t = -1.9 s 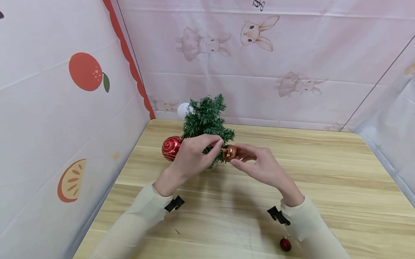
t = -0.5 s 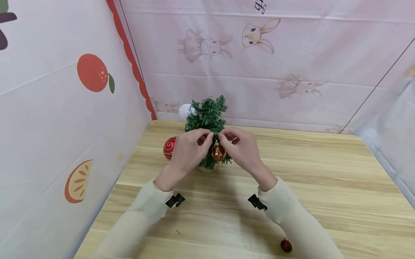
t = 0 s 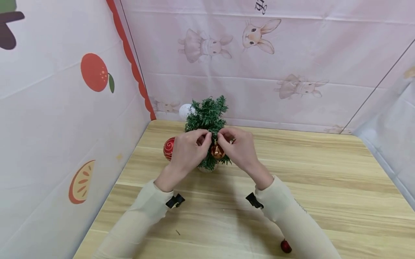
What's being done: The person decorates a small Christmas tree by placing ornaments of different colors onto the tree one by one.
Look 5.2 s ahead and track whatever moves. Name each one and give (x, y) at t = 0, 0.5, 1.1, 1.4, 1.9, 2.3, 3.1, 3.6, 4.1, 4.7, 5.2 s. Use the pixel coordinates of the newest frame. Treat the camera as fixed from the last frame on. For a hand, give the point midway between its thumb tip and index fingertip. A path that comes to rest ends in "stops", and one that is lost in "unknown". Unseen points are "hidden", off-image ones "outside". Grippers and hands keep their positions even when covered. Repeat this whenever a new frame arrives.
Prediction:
shiny copper ball ornament: (218, 151) (216, 156) (213, 157) stops
left hand: (207, 134) (211, 139) (211, 139) (211, 138) (209, 135) (209, 122) (213, 119) stops
right hand: (215, 135) (214, 139) (213, 140) (213, 141) (215, 140) (219, 140) (231, 141) (239, 148) (266, 187) (272, 225) (274, 236)

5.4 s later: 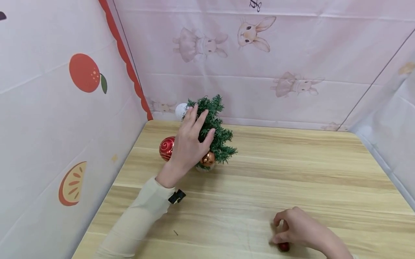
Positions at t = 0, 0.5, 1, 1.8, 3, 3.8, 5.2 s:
small dark red ball ornament: (283, 245) (279, 234) (273, 217) (267, 190) (246, 144) (242, 143) (236, 141)
right hand: (270, 236) (272, 239) (268, 221) (262, 194) (240, 147) (238, 145) (232, 143)

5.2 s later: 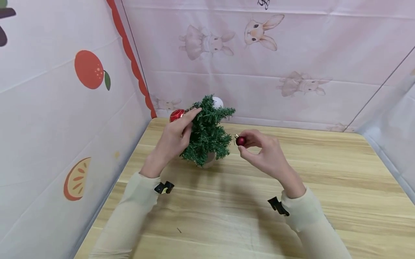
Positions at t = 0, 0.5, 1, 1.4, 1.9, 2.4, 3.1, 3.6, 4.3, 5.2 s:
small dark red ball ornament: (241, 141) (237, 141) (235, 142) (235, 141) (234, 142) (232, 149) (221, 155) (221, 155) (210, 156) (206, 153)
left hand: (194, 117) (192, 116) (217, 142) (220, 144) (221, 143) (217, 139) (221, 143) (219, 145) (204, 147) (198, 141)
right hand: (236, 142) (234, 142) (232, 142) (231, 143) (230, 143) (228, 150) (223, 152) (219, 148) (209, 148) (206, 144)

